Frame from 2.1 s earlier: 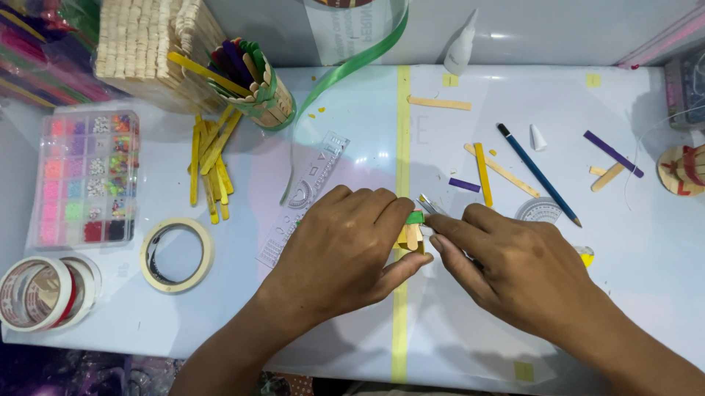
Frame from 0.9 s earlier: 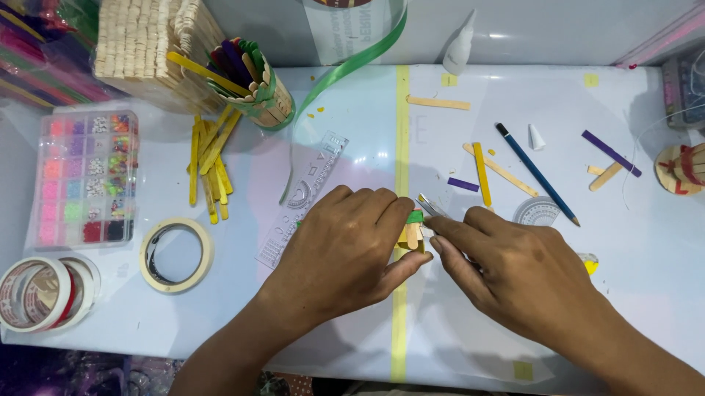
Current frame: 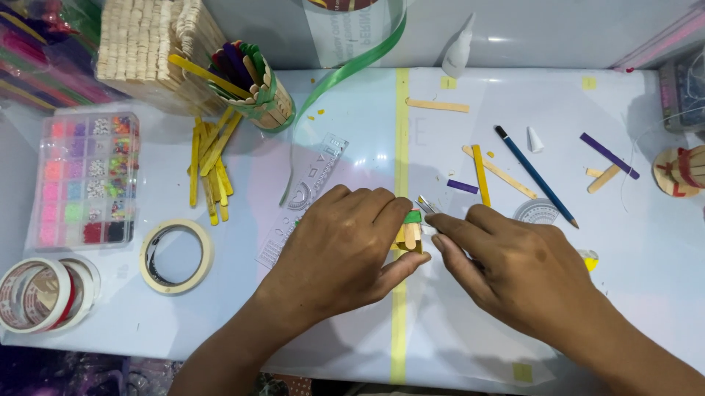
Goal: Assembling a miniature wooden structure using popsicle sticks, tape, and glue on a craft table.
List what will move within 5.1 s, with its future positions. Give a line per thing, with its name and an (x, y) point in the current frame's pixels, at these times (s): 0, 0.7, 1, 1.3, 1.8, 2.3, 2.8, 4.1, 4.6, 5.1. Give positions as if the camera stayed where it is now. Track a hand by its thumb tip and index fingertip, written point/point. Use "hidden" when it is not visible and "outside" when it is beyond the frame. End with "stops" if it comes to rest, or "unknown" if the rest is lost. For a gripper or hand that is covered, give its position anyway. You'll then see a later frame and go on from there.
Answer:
miniature popsicle-stick house: (404, 234) (404, 235) (404, 234) (404, 234) (405, 235) (405, 237) (404, 237) (404, 232) (403, 230) (382, 232)
yellow and clear craft knife: (485, 242) (482, 245) (481, 248) (482, 245) (485, 244) (482, 246) (481, 245) (484, 240) (484, 241) (476, 229)
left hand: (426, 255)/(399, 216) (427, 252)/(401, 218) (426, 251)/(399, 220) (427, 254)/(402, 216) (428, 257)/(402, 215) (429, 254)/(399, 222) (428, 253)/(400, 220) (428, 246)/(398, 215) (427, 249)/(392, 221) (413, 256)/(388, 194)
right hand: (445, 243)/(432, 219) (442, 250)/(429, 228) (443, 252)/(428, 232) (442, 248)/(429, 226) (441, 247)/(430, 224) (443, 250)/(429, 228) (443, 248)/(430, 228) (434, 236)/(430, 212) (441, 243)/(432, 216) (472, 223)/(447, 200)

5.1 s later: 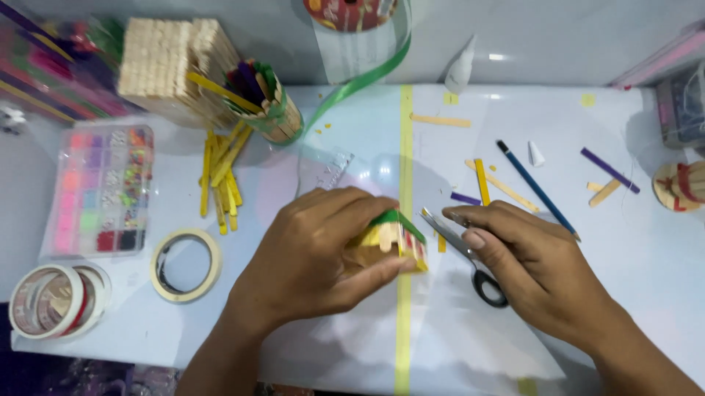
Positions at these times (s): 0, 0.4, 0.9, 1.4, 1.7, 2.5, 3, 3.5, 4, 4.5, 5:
miniature popsicle-stick house: (388, 244) (393, 299) (377, 296) (388, 268) (398, 262) (399, 258) (396, 256) (390, 255) (369, 250) (331, 251) (336, 247)
yellow and clear craft knife: (478, 242) (472, 234) (464, 224) (479, 245) (476, 249) (465, 245) (468, 244) (476, 244) (478, 264) stops
left hand: (417, 268)/(394, 208) (415, 309)/(412, 239) (415, 281)/(396, 238) (427, 276)/(388, 244) (426, 272)/(388, 249) (427, 264)/(385, 252) (424, 263)/(383, 246) (421, 262)/(384, 237) (402, 265)/(396, 205) (353, 226)/(350, 158) (351, 211)/(337, 142)
right hand: (474, 236)/(450, 214) (477, 230)/(455, 211) (465, 237)/(445, 215) (477, 254)/(432, 240) (464, 252)/(428, 252) (453, 250)/(418, 244) (459, 247)/(423, 241) (445, 255)/(427, 235) (449, 238)/(427, 210) (452, 233)/(433, 204) (453, 238)/(428, 209)

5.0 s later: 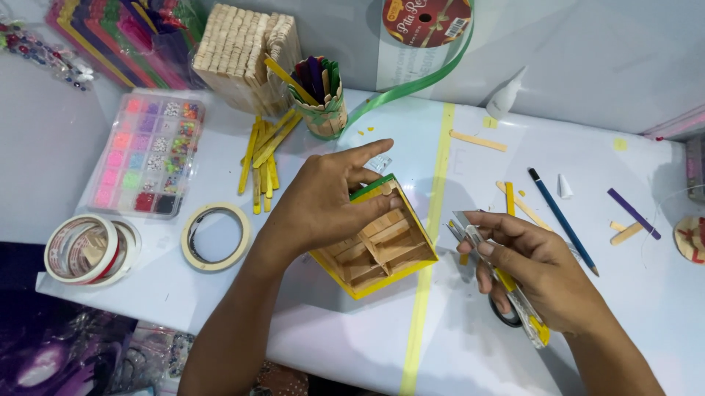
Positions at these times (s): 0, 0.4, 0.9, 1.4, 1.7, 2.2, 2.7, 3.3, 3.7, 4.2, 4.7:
miniature popsicle-stick house: (376, 238) (375, 239) (374, 243) (371, 247) (373, 247) (375, 246) (375, 248) (377, 253) (399, 260) (413, 252) (419, 255)
yellow and clear craft knife: (506, 280) (508, 282) (508, 281) (506, 280) (507, 281) (507, 282) (506, 282) (500, 257) (505, 237) (501, 244) (497, 251)
left hand: (399, 205)/(392, 141) (400, 207)/(391, 138) (400, 212)/(395, 145) (402, 214)/(392, 149) (402, 216)/(394, 149) (403, 216)/(397, 150) (403, 216)/(397, 150) (411, 229)/(409, 202) (417, 240)/(414, 220) (426, 256)/(399, 243) (443, 286)/(421, 231)
right hand: (483, 249)/(461, 219) (483, 251)/(461, 221) (484, 250)/(462, 220) (483, 252)/(461, 222) (483, 251)/(461, 222) (483, 251)/(460, 224) (481, 251)/(459, 224) (488, 243)/(471, 211) (502, 243)/(461, 231) (497, 249)/(451, 241) (510, 256)/(453, 253)

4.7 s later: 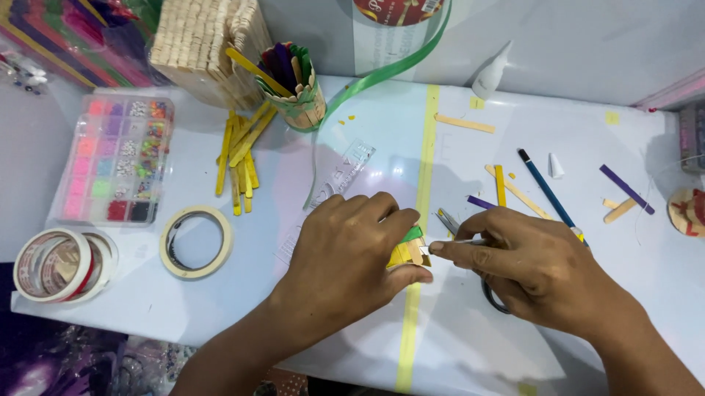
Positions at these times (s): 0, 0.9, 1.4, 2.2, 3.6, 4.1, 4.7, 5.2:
left hand: (431, 282)/(405, 227) (427, 267)/(401, 240) (426, 265)/(397, 243) (425, 265)/(391, 251) (421, 257)/(388, 248) stops
right hand: (498, 247)/(438, 248) (479, 250)/(438, 249) (491, 251)/(439, 250) (489, 252)/(438, 247) (483, 244)/(432, 241) (479, 242)/(432, 239) (481, 244)/(431, 239) (473, 238)/(432, 236)

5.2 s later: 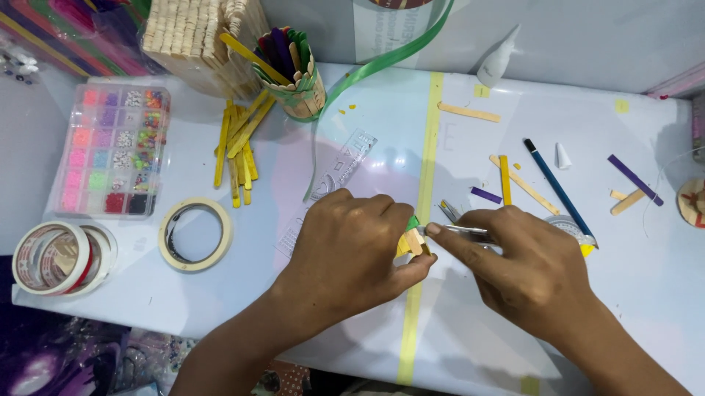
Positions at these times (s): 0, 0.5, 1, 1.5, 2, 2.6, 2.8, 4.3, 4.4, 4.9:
miniature popsicle-stick house: (408, 242) (381, 242) (401, 266) (411, 266) (407, 264) (410, 262) (411, 262) (385, 232) (366, 221) (356, 204)
yellow and clear craft knife: (489, 234) (474, 226) (502, 245) (506, 250) (512, 246) (515, 246) (513, 245) (520, 224) (520, 212) (510, 170)
left hand: (423, 247)/(389, 238) (424, 241)/(397, 194) (433, 241)/(421, 195) (392, 184)/(431, 172) (388, 182)/(434, 173) (395, 182)/(435, 180) (395, 185)/(436, 184) (384, 187)/(391, 136) (365, 173)/(368, 126) (351, 155)/(346, 113)
right hand: (477, 231)/(435, 229) (482, 236)/(461, 207) (466, 266)/(454, 226) (486, 259)/(465, 222) (480, 265)/(461, 226) (479, 259)/(464, 224) (479, 258)/(461, 225) (500, 194)/(474, 172) (496, 183)/(474, 168) (494, 146)/(494, 122)

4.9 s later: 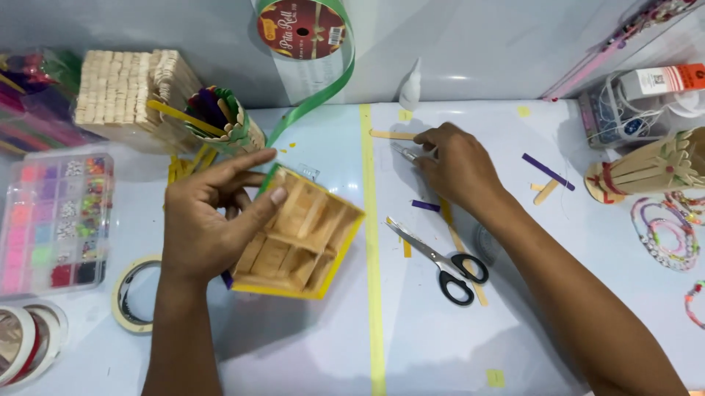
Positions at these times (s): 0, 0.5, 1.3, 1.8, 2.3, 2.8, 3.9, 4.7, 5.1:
miniature popsicle-stick house: (294, 234) (268, 198) (307, 221) (317, 229) (325, 229) (324, 227) (331, 229) stops
yellow and clear craft knife: (432, 181) (421, 166) stops
short purple stick piece: (425, 206) (425, 206) (417, 212) (375, 204) (365, 212) (476, 126) (369, 219) (372, 219) (373, 225)
left hand: (281, 191)/(272, 155) (259, 167)/(234, 139) (334, 207)/(312, 175) (347, 222)/(327, 192) (354, 227)/(334, 197) (350, 223)/(330, 193) (357, 231)/(340, 203) (358, 232)/(344, 208) (357, 232)/(343, 209)
right hand: (422, 161)/(419, 140) (357, 254)/(355, 246) (428, 215)/(432, 218) (391, 217)/(391, 203) (380, 223)/(379, 218) (478, 139)/(474, 100) (382, 229)/(381, 205) (380, 226)/(380, 221) (377, 223)/(371, 219)

